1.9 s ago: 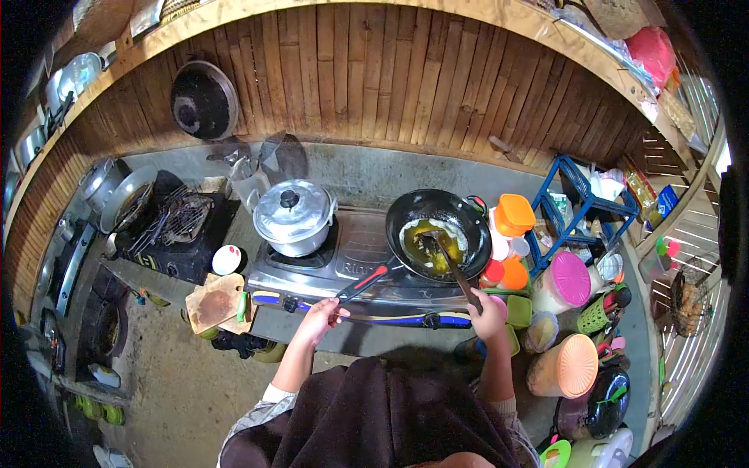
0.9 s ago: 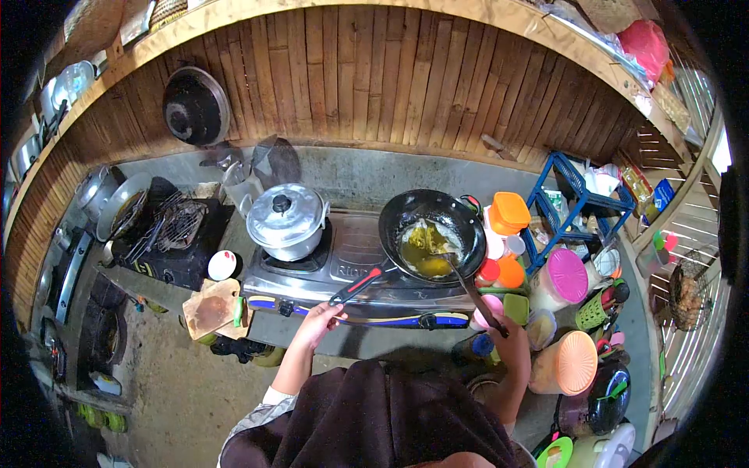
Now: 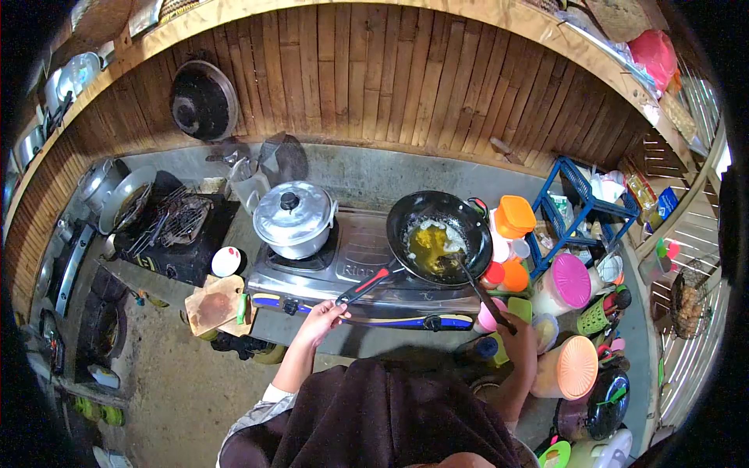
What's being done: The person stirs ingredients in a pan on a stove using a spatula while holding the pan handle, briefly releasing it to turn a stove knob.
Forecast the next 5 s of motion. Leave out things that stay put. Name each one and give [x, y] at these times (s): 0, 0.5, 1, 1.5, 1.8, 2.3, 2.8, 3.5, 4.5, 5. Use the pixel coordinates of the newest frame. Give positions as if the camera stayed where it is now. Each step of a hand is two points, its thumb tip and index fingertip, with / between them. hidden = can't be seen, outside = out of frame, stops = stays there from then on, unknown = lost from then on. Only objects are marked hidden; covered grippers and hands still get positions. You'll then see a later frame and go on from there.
metal spatula with dark wooden handle: [476, 290] [464, 263] [465, 268] [488, 292] [497, 298] [471, 286] [457, 260] [477, 275] [484, 295] [454, 270]
right hand: [500, 326]/[504, 311] [480, 293]/[486, 277] [484, 298]/[487, 282] [514, 328]/[516, 314] [522, 333]/[527, 317] [496, 323]/[500, 307] [472, 291]/[476, 277] [492, 303]/[494, 292] [514, 332]/[518, 317] [475, 301]/[477, 288]

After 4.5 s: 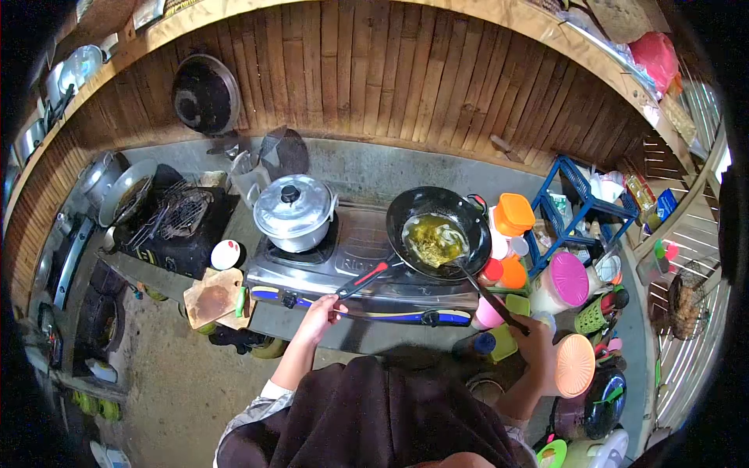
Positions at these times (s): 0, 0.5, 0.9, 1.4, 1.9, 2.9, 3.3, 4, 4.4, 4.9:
metal spatula with dark wooden handle: [482, 290] [453, 265] [455, 256] [468, 280] [487, 294] [463, 257] [469, 259] [490, 285] [479, 287] [454, 260]
right hand: [512, 328]/[516, 312] [473, 296]/[476, 283] [466, 282]/[471, 269] [489, 313]/[493, 300] [513, 332]/[519, 316] [477, 285]/[481, 272] [481, 287]/[486, 275] [514, 324]/[520, 310] [505, 327]/[510, 313] [466, 292]/[472, 279]

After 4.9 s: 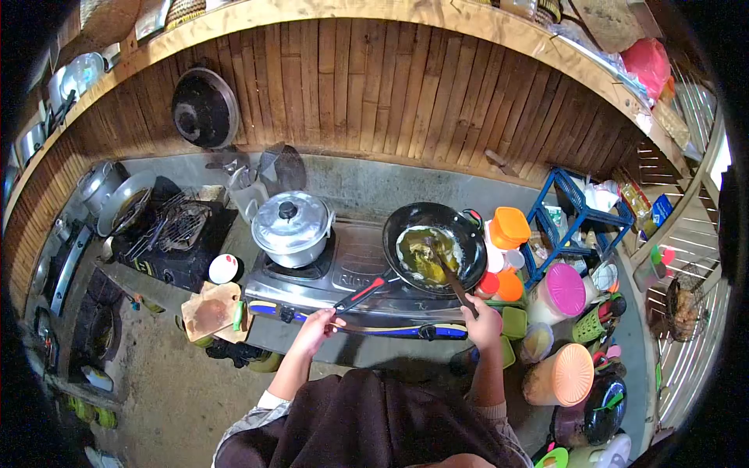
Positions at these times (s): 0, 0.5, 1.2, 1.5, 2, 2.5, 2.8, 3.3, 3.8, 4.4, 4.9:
metal spatula with dark wooden handle: [449, 275] [458, 277] [483, 304] [485, 303] [458, 281] [458, 267] [458, 272] [468, 292] [484, 305] [448, 287] [450, 268]
right hand: [462, 306]/[467, 292] [471, 305]/[477, 293] [511, 335]/[512, 324] [517, 335]/[519, 322] [479, 310]/[484, 296] [472, 291]/[477, 280] [474, 300]/[478, 288] [492, 327]/[496, 313] [514, 343]/[520, 328] [467, 317]/[470, 305] [464, 294]/[469, 282]

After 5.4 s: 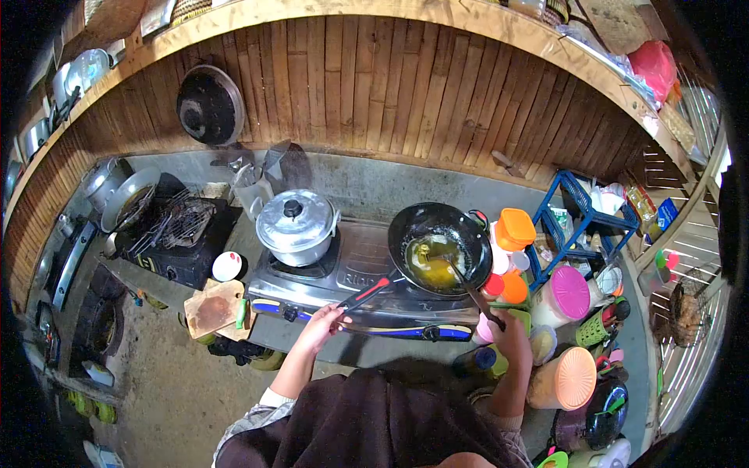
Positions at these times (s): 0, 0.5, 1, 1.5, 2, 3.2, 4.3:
metal spatula with dark wooden handle: [470, 290] [490, 304] [479, 296] [462, 273] [463, 280] [481, 298] [468, 271]
left hand: [340, 305]/[344, 307] [344, 303]/[349, 309] [341, 305]/[348, 313] [338, 306]/[342, 312] [338, 307]/[342, 311] [342, 296]/[349, 296] [363, 287]/[372, 294]
right hand: [490, 320]/[494, 307] [517, 342]/[523, 327] [501, 327]/[505, 313] [474, 299]/[479, 287] [479, 308]/[483, 295] [502, 326]/[506, 312] [475, 297]/[482, 284]

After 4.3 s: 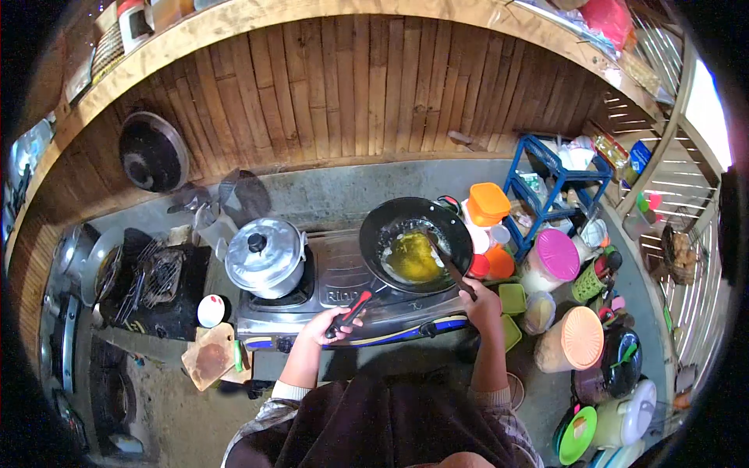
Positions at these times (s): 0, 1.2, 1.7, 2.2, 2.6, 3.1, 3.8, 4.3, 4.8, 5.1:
metal spatula with dark wooden handle: [449, 266] [463, 302] [443, 273] [444, 272] [453, 292] [473, 308] [436, 285] [438, 272] [459, 294] [467, 305]
right hand: [463, 290]/[467, 275] [491, 336]/[495, 319] [455, 301]/[462, 284] [457, 297]/[463, 281] [478, 319]/[478, 304] [505, 341]/[505, 325] [457, 314]/[458, 299] [452, 296]/[453, 281] [483, 325]/[482, 313] [499, 337]/[498, 322]

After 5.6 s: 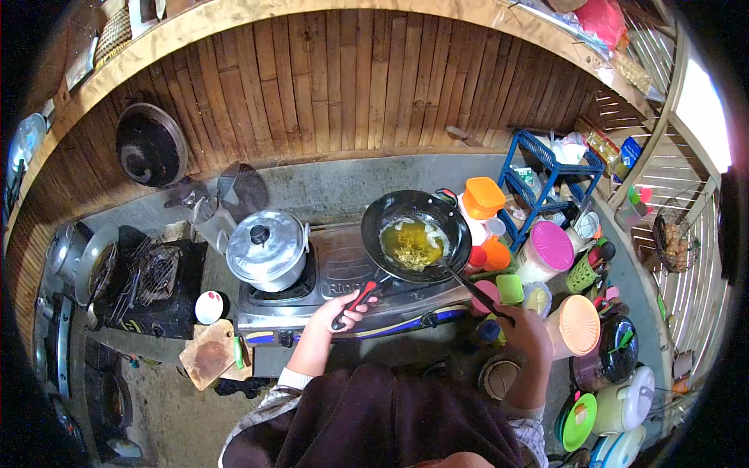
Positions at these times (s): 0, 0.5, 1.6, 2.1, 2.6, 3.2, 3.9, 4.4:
metal spatula with dark wooden handle: [470, 288] [445, 263] [454, 286] [473, 295] [449, 277] [444, 262] [469, 290] [470, 291]
right hand: [501, 317]/[499, 304] [467, 291]/[464, 278] [481, 316]/[481, 302] [503, 324]/[502, 311] [470, 304]/[472, 290] [457, 293]/[459, 274] [503, 328]/[504, 313] [502, 321]/[504, 309]

